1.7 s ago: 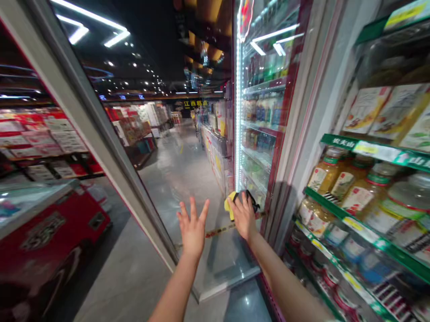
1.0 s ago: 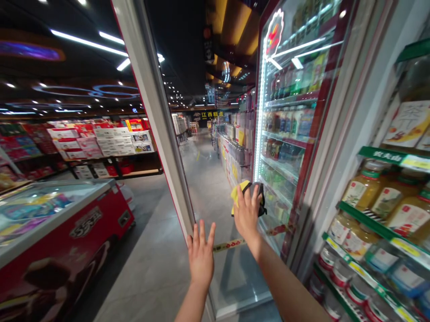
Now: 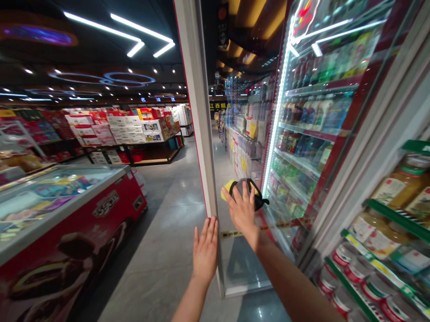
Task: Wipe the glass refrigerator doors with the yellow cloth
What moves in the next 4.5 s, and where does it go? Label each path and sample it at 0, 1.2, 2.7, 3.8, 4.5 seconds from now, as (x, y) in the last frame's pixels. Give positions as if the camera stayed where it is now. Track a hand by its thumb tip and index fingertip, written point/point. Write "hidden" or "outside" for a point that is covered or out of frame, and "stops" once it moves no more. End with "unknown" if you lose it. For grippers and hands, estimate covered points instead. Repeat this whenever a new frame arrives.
yellow and black cloth: (243, 193) (239, 228) (261, 205) (285, 219) (318, 200)
left hand: (207, 242)/(218, 222) (218, 233)/(220, 221) (223, 235)/(222, 223) (270, 231)/(267, 219) (274, 235)/(270, 218)
right hand: (232, 204)/(223, 190) (231, 241)/(225, 239) (250, 210)/(250, 204) (276, 221)/(279, 213) (309, 203)/(316, 192)

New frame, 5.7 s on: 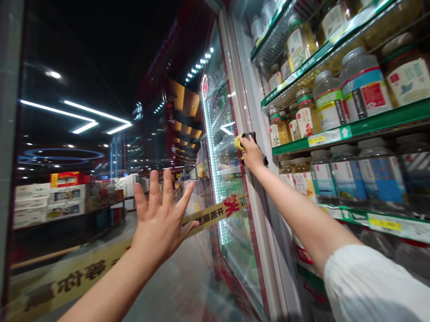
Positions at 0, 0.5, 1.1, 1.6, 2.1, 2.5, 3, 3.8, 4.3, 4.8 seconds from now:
yellow and black cloth: (247, 146) (254, 184) (238, 171) (224, 194) (211, 202) (181, 214) (167, 233) (92, 205) (83, 213) (68, 262)
left hand: (199, 223)/(193, 185) (197, 218)/(195, 184) (200, 222)/(194, 185) (198, 223)/(191, 186) (158, 240)/(170, 201) (111, 258)/(136, 216) (67, 278)/(94, 236) (26, 313)/(16, 248) outside/(8, 264) outside/(3, 278)
right hand: (247, 153)/(237, 137) (254, 195)/(246, 177) (230, 175)/(232, 158) (217, 201)/(214, 183) (202, 205)/(193, 192) (174, 224)/(158, 219) (154, 253)/(127, 249) (74, 223)/(45, 204) (58, 232)/(26, 224) (57, 282)/(23, 273)

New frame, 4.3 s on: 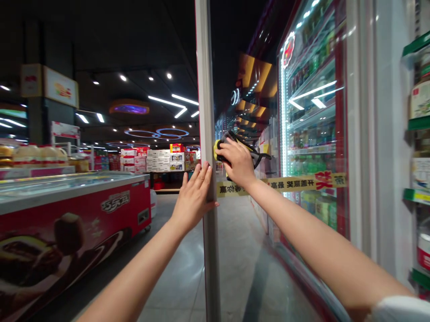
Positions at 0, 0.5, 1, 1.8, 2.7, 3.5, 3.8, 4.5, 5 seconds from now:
yellow and black cloth: (232, 152) (232, 174) (210, 92) (228, 231) (270, 188) (308, 165) (308, 168) (337, 172) (343, 184)
left hand: (214, 199)/(213, 168) (210, 203)/(209, 174) (210, 211)/(208, 179) (197, 216)/(204, 192) (231, 197)/(235, 173) (262, 195)/(269, 168) (266, 199)/(274, 168) (275, 215)/(292, 179) (271, 202)/(305, 178)
right hand: (223, 159)/(212, 152) (229, 182)/(218, 173) (195, 94)/(188, 84) (223, 248)/(210, 248) (257, 193)/(254, 174) (297, 167)/(303, 149) (300, 175)/(304, 156) (329, 169)/(337, 155) (337, 179)/(346, 166)

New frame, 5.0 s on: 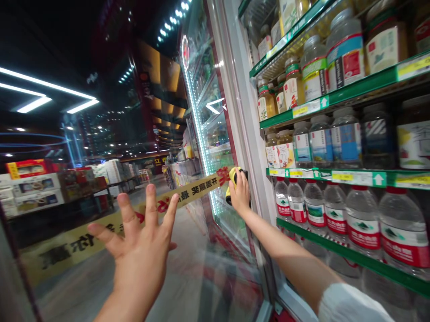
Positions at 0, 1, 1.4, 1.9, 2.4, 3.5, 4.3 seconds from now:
yellow and black cloth: (236, 182) (238, 187) (237, 194) (220, 182) (197, 179) (120, 246) (118, 257)
left hand: (165, 235)/(181, 200) (173, 237)/(181, 201) (167, 234)/(178, 200) (166, 240)/(173, 198) (124, 264)/(136, 222) (43, 310)/(34, 257) (33, 318)/(44, 260)
right hand: (231, 180)/(235, 167) (233, 190)/(236, 176) (234, 197)/(235, 183) (216, 183)/(216, 168) (190, 185)/(186, 168) (104, 267)/(71, 278) (99, 288)/(69, 293)

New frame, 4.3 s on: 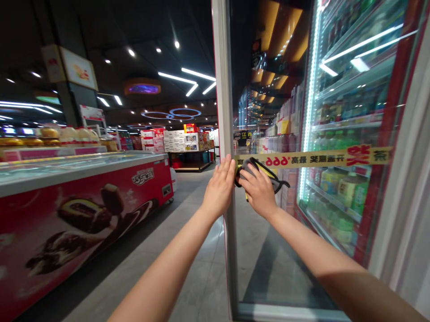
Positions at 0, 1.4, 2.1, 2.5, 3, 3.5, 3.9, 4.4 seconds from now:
yellow and black cloth: (257, 177) (305, 180) (331, 206) (362, 219) (369, 224) (364, 223) (360, 242) (350, 223)
left hand: (228, 184)/(237, 160) (264, 195)/(275, 171) (272, 205)/(292, 179) (271, 205)/(294, 180) (281, 204)/(295, 180) (294, 209)/(293, 181) (296, 209)/(294, 181) (276, 210)/(290, 181)
right hand: (247, 188)/(237, 182) (292, 187)/(290, 171) (317, 208)/(317, 192) (354, 214)/(372, 202) (359, 227)/(362, 213) (355, 227)/(368, 214) (351, 241)/(370, 232) (337, 226)/(345, 216)

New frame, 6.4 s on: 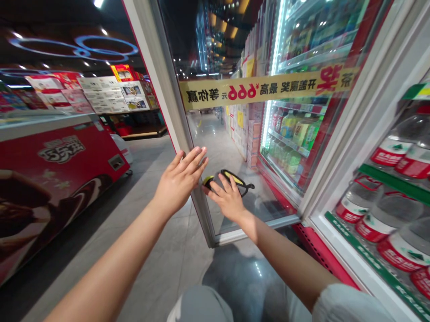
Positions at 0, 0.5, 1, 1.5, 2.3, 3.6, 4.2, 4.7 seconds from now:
yellow and black cloth: (224, 183) (223, 193) (226, 199) (230, 209) (266, 192) (295, 194) (302, 189) (304, 197)
left hand: (195, 178)/(212, 161) (198, 176)/(209, 162) (200, 182)/(209, 167) (203, 228)/(209, 211) (236, 200)/(228, 187) (253, 202)/(257, 186) (256, 202)/(257, 184) (253, 203)/(255, 183)
right hand: (218, 197)/(204, 190) (219, 204)/(205, 199) (221, 209)/(208, 205) (226, 217)/(211, 216) (255, 200)/(252, 190) (290, 192)/(303, 185) (303, 191)/(316, 178) (302, 197)/(316, 191)

